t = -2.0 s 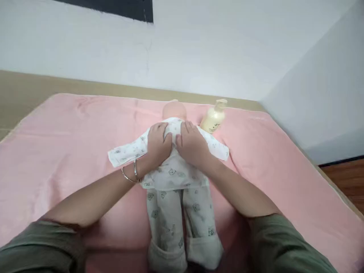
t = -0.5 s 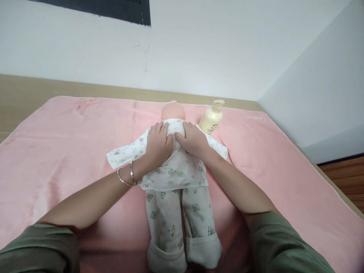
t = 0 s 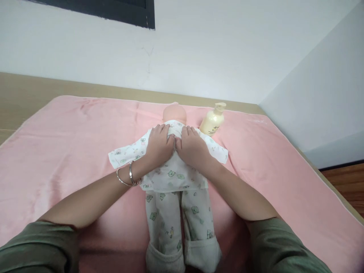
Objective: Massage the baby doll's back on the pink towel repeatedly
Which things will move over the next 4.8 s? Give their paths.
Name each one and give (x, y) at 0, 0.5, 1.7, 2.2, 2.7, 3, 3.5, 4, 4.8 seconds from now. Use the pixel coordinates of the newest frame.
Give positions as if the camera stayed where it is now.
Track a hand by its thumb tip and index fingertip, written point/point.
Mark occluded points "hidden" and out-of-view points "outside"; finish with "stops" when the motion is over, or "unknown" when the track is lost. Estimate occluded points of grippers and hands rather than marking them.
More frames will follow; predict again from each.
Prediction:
left hand: (170, 134)/(172, 129) (175, 141)/(176, 134) (170, 135)/(172, 133) (168, 132)/(170, 133) (168, 132)/(170, 130) (169, 135)/(171, 126) (168, 135)/(168, 125) (170, 135)/(173, 130) (176, 136)/(176, 127)
right hand: (177, 137)/(182, 129) (177, 132)/(183, 124) (179, 134)/(180, 130) (179, 137)/(176, 131) (178, 139)/(176, 130) (179, 130)/(179, 123) (180, 133)/(176, 115) (180, 135)/(174, 120) (198, 125)/(187, 113)

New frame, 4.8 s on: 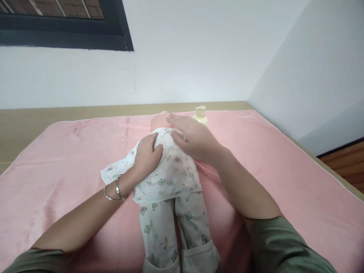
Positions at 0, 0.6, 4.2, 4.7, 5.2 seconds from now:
left hand: (162, 144)/(162, 135) (178, 93)/(192, 100) unknown
right hand: (175, 131)/(164, 122) (192, 114)/(192, 103) (120, 249)/(113, 184) (109, 264)/(101, 180) (145, 200)/(122, 134)

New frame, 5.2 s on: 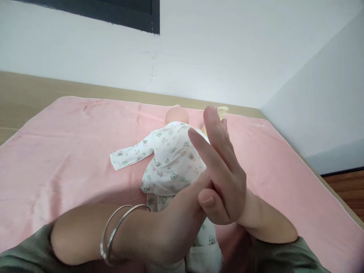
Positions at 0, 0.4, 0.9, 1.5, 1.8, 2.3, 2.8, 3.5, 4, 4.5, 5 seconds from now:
left hand: (200, 171)/(245, 174) (175, 130)/(172, 113) (169, 133)/(174, 126) (167, 134)/(173, 128) (171, 136)/(172, 128) (171, 136)/(173, 128) (172, 138)/(174, 128) (174, 141)/(176, 130) (173, 138)/(172, 131) (171, 135)/(171, 135) (176, 140)/(174, 133)
right hand: (205, 203)/(193, 126) (175, 148)/(165, 134) (178, 138)/(170, 127) (178, 143)/(169, 134) (181, 138)/(185, 127) (182, 136)/(186, 126) (182, 131)/(185, 122) (183, 130)/(184, 136) (182, 136)/(179, 135) (181, 140)/(183, 131) (184, 134)/(185, 136)

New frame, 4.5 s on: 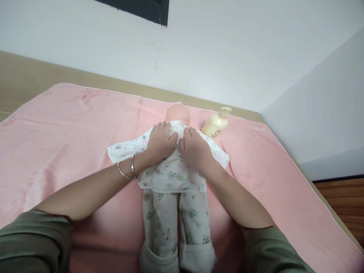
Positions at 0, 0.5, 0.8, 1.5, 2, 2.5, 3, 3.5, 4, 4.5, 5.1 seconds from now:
left hand: (172, 132)/(172, 132) (177, 137)/(175, 130) (174, 133)/(173, 130) (175, 137)/(174, 125) (176, 134)/(176, 128) (176, 137)/(176, 127) (176, 137)/(176, 127) (172, 130)/(173, 128) (172, 132)/(173, 126) (176, 138)/(177, 128) (176, 139)/(176, 127)
right hand: (182, 138)/(184, 129) (185, 132)/(186, 133) (183, 138)/(183, 137) (184, 131)/(186, 126) (183, 132)/(183, 134) (183, 132)/(185, 130) (184, 132)/(185, 129) (181, 139)/(181, 128) (181, 137)/(180, 130) (183, 132)/(184, 127) (183, 129)/(187, 122)

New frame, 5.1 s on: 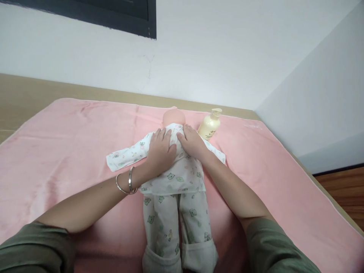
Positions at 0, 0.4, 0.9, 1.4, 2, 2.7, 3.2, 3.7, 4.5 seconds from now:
right hand: (178, 133)/(182, 126) (177, 139)/(181, 131) (176, 138)/(181, 133) (176, 135)/(182, 133) (178, 134)/(181, 134) (180, 132)/(181, 134) (181, 133)/(179, 134) (175, 140)/(180, 128) (180, 134)/(179, 120)

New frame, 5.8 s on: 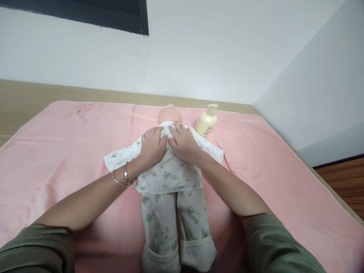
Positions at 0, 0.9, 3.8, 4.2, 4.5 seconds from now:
left hand: (164, 134)/(166, 129) (204, 96)/(208, 96) (197, 164)/(202, 133) (162, 130)/(171, 120) (143, 110)/(158, 104)
right hand: (169, 138)/(168, 127) (208, 105)/(204, 101) (159, 169)/(188, 92) (129, 213)/(157, 145) (157, 186)/(146, 149)

